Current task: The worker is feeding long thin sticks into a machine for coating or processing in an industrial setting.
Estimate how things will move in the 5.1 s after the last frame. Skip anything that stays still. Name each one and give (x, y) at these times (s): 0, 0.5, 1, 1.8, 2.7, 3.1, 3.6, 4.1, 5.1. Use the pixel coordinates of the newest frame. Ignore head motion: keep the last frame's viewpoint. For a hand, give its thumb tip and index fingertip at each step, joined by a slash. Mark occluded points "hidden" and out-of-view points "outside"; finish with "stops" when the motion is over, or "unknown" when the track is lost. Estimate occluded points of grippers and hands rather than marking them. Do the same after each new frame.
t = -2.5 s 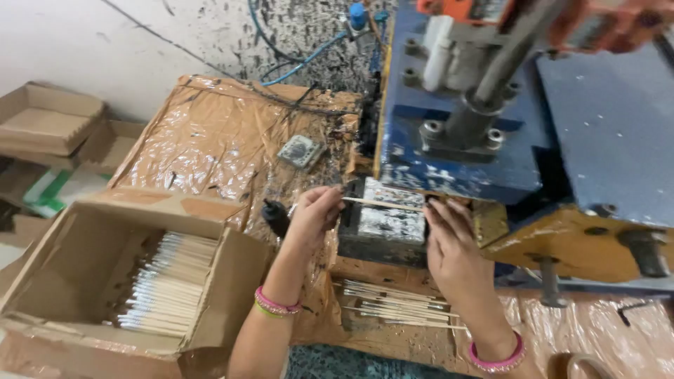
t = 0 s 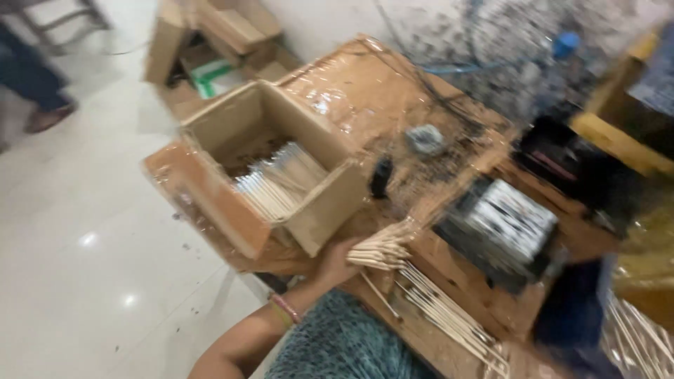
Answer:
bundle of wooden brush sticks: (379, 251) (421, 324) (429, 132) (451, 132) (389, 177) (454, 281) (452, 120) (448, 121) (443, 123)
thin wooden brush stick: hidden (501, 330) (496, 204) (509, 212) (581, 277) hidden hidden hidden hidden
thin wooden brush stick: hidden hidden hidden hidden hidden (513, 322) (504, 203) (511, 207) hidden
left hand: (364, 263)/(368, 242) (424, 325)/(440, 307) (450, 176)/(455, 167) (462, 182)/(467, 175) (409, 219)/(412, 205) (429, 300)/(458, 293) (470, 166)/(470, 162) (469, 168)/(470, 167) (459, 171)/(461, 165)

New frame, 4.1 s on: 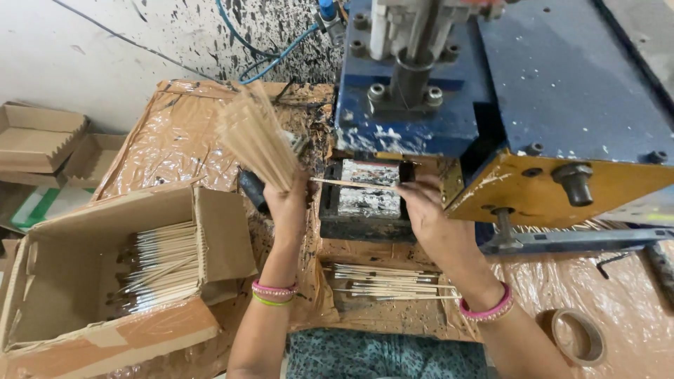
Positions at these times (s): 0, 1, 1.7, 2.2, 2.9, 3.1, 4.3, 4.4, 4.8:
bundle of wooden brush sticks: (261, 145) (261, 148) (255, 189) (346, 256) (273, 146) (265, 157) (270, 140) (271, 143) (245, 188)
thin wooden brush stick: hidden (344, 186) (389, 205) hidden hidden hidden hidden hidden hidden
thin wooden brush stick: hidden hidden hidden (407, 260) (353, 183) (351, 184) hidden hidden hidden
thin wooden brush stick: hidden hidden hidden hidden hidden hidden (329, 180) (348, 183) (375, 205)
left hand: (306, 172)/(308, 170) (303, 179)/(300, 172) (295, 212)/(300, 204) (339, 281)/(346, 261) (308, 182)/(309, 171) (307, 188)/(306, 174) (303, 174)/(304, 172) (306, 175)/(306, 170) (287, 202)/(283, 193)
right hand: (405, 198)/(408, 193) (397, 204)/(384, 185) (451, 229)/(443, 217) (431, 264)/(427, 248) (401, 202)/(398, 185) (399, 196)/(396, 187) (396, 202)/(392, 181) (396, 201)/(394, 182) (439, 230)/(434, 222)

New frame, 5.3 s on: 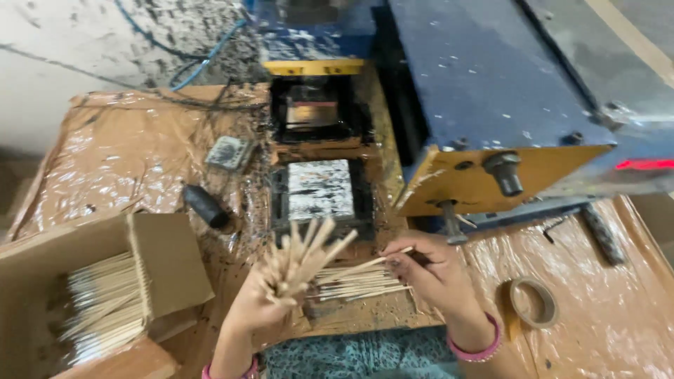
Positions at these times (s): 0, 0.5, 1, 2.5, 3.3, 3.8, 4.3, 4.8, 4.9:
bundle of wooden brush sticks: (298, 263) (210, 159) (240, 239) (210, 239) (180, 171) (220, 129) (237, 239) (167, 189) (175, 159)
thin wooden brush stick: (366, 264) (300, 188) (334, 201) hidden hidden hidden hidden hidden hidden
thin wooden brush stick: hidden hidden hidden (325, 239) (290, 192) hidden hidden hidden hidden
thin wooden brush stick: hidden hidden hidden hidden hidden hidden (270, 217) (274, 216) (276, 192)
left hand: (298, 291)/(302, 270) (256, 187)/(256, 177) (261, 251)/(257, 243) (270, 253)/(263, 244) (239, 201)/(238, 192) (259, 158)/(265, 153) (267, 273)/(261, 258) (227, 220)/(230, 212) (231, 188)/(234, 183)
right hand: (396, 261)/(389, 254) (359, 203)/(352, 184) (401, 221)/(398, 212) (383, 241)/(380, 233) (353, 201)/(344, 182) (274, 107)/(283, 100) (326, 201)/(329, 192) (335, 215)/(319, 207) (336, 202)/(319, 189)

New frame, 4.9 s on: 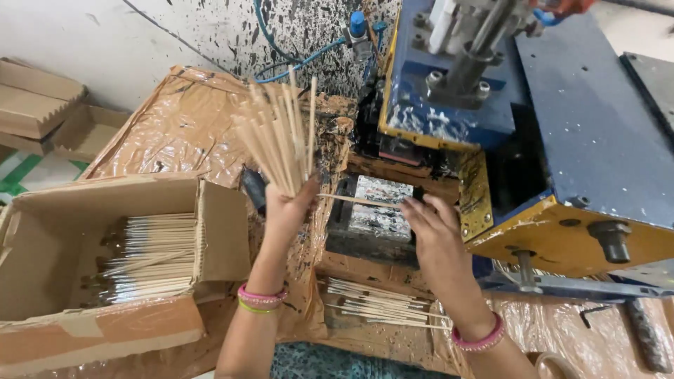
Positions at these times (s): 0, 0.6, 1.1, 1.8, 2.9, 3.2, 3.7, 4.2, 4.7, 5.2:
bundle of wooden brush sticks: (280, 145) (288, 151) (342, 288) (299, 152) (275, 215) (291, 152) (290, 165) (344, 275) (304, 149) (295, 165)
thin wooden brush stick: (360, 201) (376, 198) hidden hidden hidden hidden hidden hidden hidden hidden
thin wooden brush stick: hidden hidden (384, 268) (374, 200) hidden hidden hidden hidden hidden hidden
thin wooden brush stick: hidden hidden hidden hidden (374, 257) (373, 197) (380, 201) hidden hidden hidden
thin wooden brush stick: hidden hidden hidden hidden hidden hidden hidden (408, 289) (376, 199) (377, 201)
left hand: (319, 186)/(322, 181) (324, 186)/(327, 184) (342, 309)/(350, 287) (329, 190)/(330, 181) (317, 246)/(323, 241) (325, 188)/(329, 183) (324, 205)/(326, 194) (340, 304)/(351, 286) (330, 186)/(333, 178) (322, 202)/(327, 202)
right hand: (415, 228)/(404, 211) (432, 223)/(430, 214) (470, 294)/(469, 289) (420, 225)/(418, 206) (424, 266)/(421, 257) (421, 224)/(410, 204) (437, 235)/(436, 223) (465, 297)/(464, 278) (423, 224)/(411, 203) (439, 230)/(439, 219)

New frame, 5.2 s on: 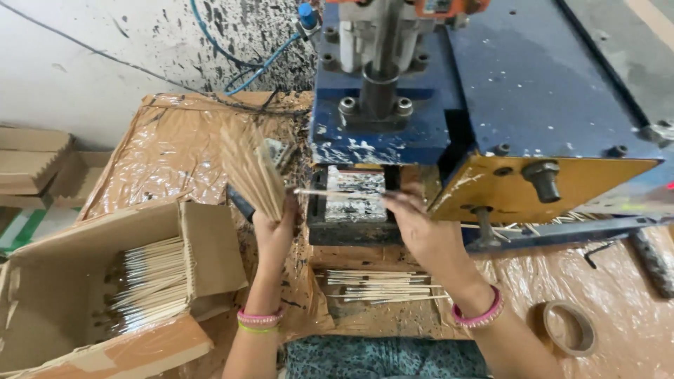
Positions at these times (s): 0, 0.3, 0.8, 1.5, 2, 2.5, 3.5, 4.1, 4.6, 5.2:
bundle of wooden brush sticks: (256, 174) (233, 263) (273, 276) (258, 310) (295, 246) (257, 154) (271, 263) (256, 150) (250, 158) (347, 273)
thin wooden brush stick: hidden hidden hidden (292, 269) (356, 267) (335, 193) hidden hidden hidden hidden
thin wooden brush stick: hidden hidden hidden hidden hidden hidden (332, 248) (335, 190) (338, 191) hidden
left hand: (291, 204)/(296, 203) (267, 280)/(266, 274) (284, 288)/(280, 275) (289, 297)/(291, 290) (306, 276)/(314, 257) (291, 188)/(292, 181) (296, 274)/(299, 267) (289, 182)/(293, 179) (293, 185)/(296, 181) (319, 282)/(328, 266)
right hand: (398, 211)/(395, 200) (526, 229)/(529, 223) (510, 246)/(499, 227) (536, 214)/(542, 205) (406, 262)/(398, 255) (388, 213)/(378, 196) (456, 253)/(460, 240) (383, 205)/(373, 188) (386, 202)/(381, 190) (430, 262)/(425, 256)

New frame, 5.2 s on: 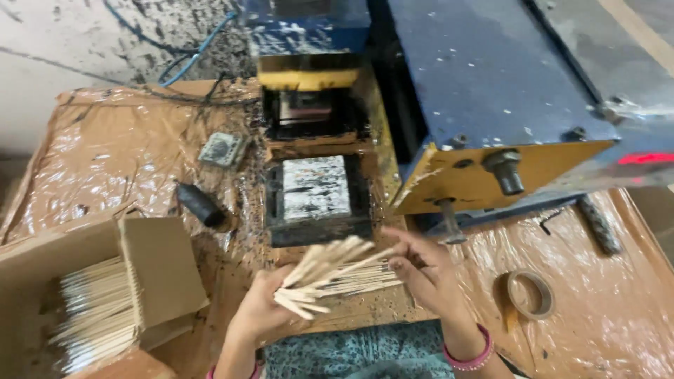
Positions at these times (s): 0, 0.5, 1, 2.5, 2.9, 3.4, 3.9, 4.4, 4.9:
bundle of wooden brush sticks: (319, 274) (203, 154) (201, 171) (199, 164) (196, 262) (176, 177) (199, 165) (197, 294) (199, 199)
thin wooden brush stick: (358, 264) (291, 191) (295, 191) hidden hidden hidden hidden hidden hidden
thin wooden brush stick: hidden hidden hidden hidden (247, 229) (279, 200) (291, 188) hidden hidden
thin wooden brush stick: hidden hidden hidden hidden hidden hidden hidden (230, 256) (296, 225)
left hand: (291, 286)/(299, 269) (247, 185)/(250, 182) (249, 199)/(255, 201) (246, 191)/(251, 188) (244, 272)/(245, 267) (233, 202)/(236, 196) (243, 188)/(247, 182) (238, 296)/(238, 288) (241, 228)/(245, 219)
right hand: (401, 254)/(396, 248) (344, 204)/(332, 186) (345, 200)/(341, 193) (342, 193)/(341, 183) (465, 219)/(468, 212) (340, 210)/(323, 197) (343, 198)/(336, 183) (475, 222)/(476, 222) (349, 227)/(339, 219)

